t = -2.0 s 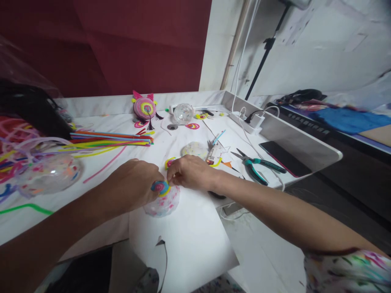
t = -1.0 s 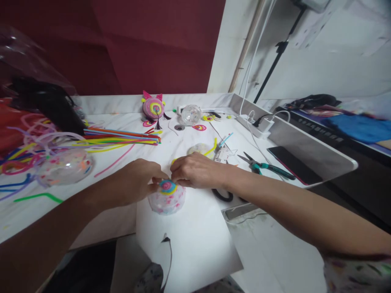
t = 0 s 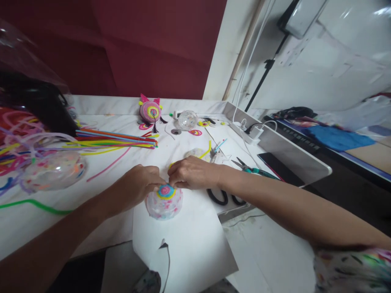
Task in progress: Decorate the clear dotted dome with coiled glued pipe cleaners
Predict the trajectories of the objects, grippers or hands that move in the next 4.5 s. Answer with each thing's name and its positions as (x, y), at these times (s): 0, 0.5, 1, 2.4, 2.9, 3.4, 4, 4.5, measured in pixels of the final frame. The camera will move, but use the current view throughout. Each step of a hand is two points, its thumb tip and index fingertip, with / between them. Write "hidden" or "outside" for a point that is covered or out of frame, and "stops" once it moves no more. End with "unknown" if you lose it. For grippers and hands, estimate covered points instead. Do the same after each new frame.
clear dotted dome with coiled center: (164, 202) (165, 202) (165, 200) (159, 199) stops
yellow pipe cleaner: (170, 166) (174, 189) (174, 188) (165, 186) stops
left hand: (163, 182)/(161, 193) (163, 182)/(164, 190) (161, 184)/(170, 189) (157, 189)/(161, 189) (153, 188)/(161, 188) (154, 188)/(162, 188) (153, 187)/(164, 191) (153, 188)/(162, 194)
right hand: (176, 184)/(176, 190) (177, 181)/(174, 188) (178, 180)/(173, 188) (171, 179)/(164, 183) (169, 180)/(164, 187) (168, 178)/(165, 186) (169, 175)/(161, 182) (165, 176)/(161, 179)

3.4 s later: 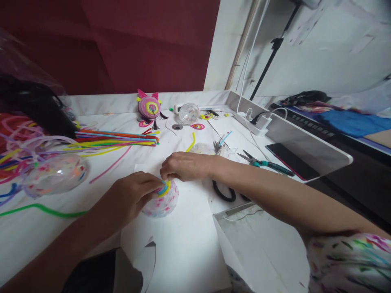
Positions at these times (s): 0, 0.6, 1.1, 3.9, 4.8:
yellow pipe cleaner: (169, 185) (169, 184) (169, 185) (166, 171) (164, 172)
left hand: (156, 189)/(164, 187) (155, 186)/(167, 190) (156, 188)/(165, 193) (157, 171)/(164, 178) (157, 170)/(163, 174)
right hand: (171, 176)/(168, 184) (172, 174)/(164, 180) (168, 175)/(163, 178) (168, 167)/(154, 164) (197, 189)/(192, 195)

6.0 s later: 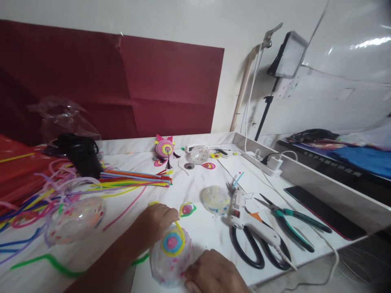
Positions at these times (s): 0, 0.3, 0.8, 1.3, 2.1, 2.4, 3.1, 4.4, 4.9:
clear dotted dome with coiled center: (172, 254) (172, 255) (172, 255) (173, 253) (174, 253) (174, 253) (166, 253) (166, 251) (163, 253)
yellow pipe cleaner: (179, 227) (179, 227) (178, 227) (180, 227) (180, 227) (179, 228) (175, 228) (176, 234) (175, 236)
left hand: (171, 215)/(173, 223) (173, 215)/(172, 224) (169, 220)/(173, 222) (175, 216)/(172, 221) (178, 214)/(173, 222) (175, 213)/(172, 221) (175, 213)/(173, 221) (171, 225)/(174, 238) (172, 231)/(168, 236)
right hand: (191, 276)/(189, 287) (188, 277)/(185, 284) (192, 276)/(185, 279) (184, 289)/outside (186, 288)/outside (185, 287)/outside (166, 292)/(160, 282) (173, 274)/(164, 260) (172, 271)/(162, 243)

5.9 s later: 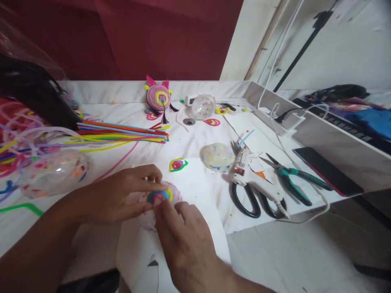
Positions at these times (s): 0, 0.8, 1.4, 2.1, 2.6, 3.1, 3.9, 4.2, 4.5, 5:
clear dotted dome with coiled center: (158, 204) (158, 208) (159, 209) hidden hidden (165, 198) (165, 202) stops
white hot glue gun: (254, 176) (254, 176) (254, 176) (254, 176) (249, 167) (249, 164) (252, 186) (230, 178) (224, 178) (222, 177)
right hand: (168, 223)/(156, 199) (177, 209)/(167, 200) (179, 210)/(168, 200) (217, 197)/(207, 191) (252, 184)/(251, 171) (253, 176)/(245, 168) (257, 197)/(235, 195) (229, 181)/(216, 192) (226, 178)/(213, 195) (225, 176)/(212, 196)

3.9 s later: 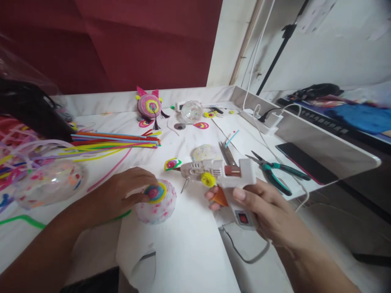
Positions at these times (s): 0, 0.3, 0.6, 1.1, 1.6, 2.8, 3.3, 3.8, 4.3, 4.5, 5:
yellow pipe cleaner: (164, 190) (164, 190) (164, 191) (165, 190) (165, 190) (148, 185) (145, 185) (141, 189) (141, 191) (164, 188) (165, 185)
white hot glue gun: (225, 179) (209, 174) (204, 174) (203, 174) (209, 176) (193, 166) (191, 164) (203, 171) (211, 177) (214, 177) (227, 182)
right hand: (229, 188)/(215, 189) (209, 177)/(200, 189) (206, 174)/(197, 191) (206, 173)/(197, 193) (211, 176)/(202, 196) (195, 163)/(196, 190) (193, 162)/(191, 184) (205, 169)/(203, 191) (215, 176)/(207, 195) (219, 177)/(205, 197) (230, 183)/(216, 201)

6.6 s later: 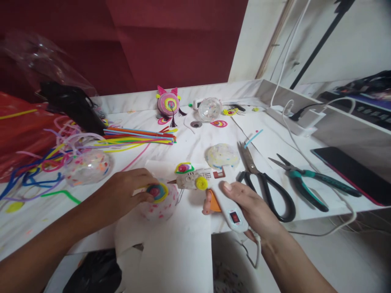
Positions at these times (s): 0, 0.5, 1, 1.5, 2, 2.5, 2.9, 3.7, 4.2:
white hot glue gun: (217, 182) (206, 175) (199, 173) (194, 174) (190, 175) (177, 169) (173, 169) (158, 162) (169, 159)
left hand: (152, 192)/(161, 189) (152, 193)/(156, 177) (152, 191)/(158, 173) (152, 192)/(160, 171) (153, 193)/(161, 173) (151, 193)/(160, 175) (152, 195)/(157, 174) (152, 192)/(156, 173) (150, 193)/(153, 174)
right hand: (220, 182)/(205, 198) (207, 172)/(197, 190) (200, 174)/(194, 194) (192, 174)/(193, 197) (187, 177)/(191, 200) (173, 168)/(185, 196) (164, 169)/(188, 191) (150, 161)/(170, 183) (159, 161)/(179, 173)

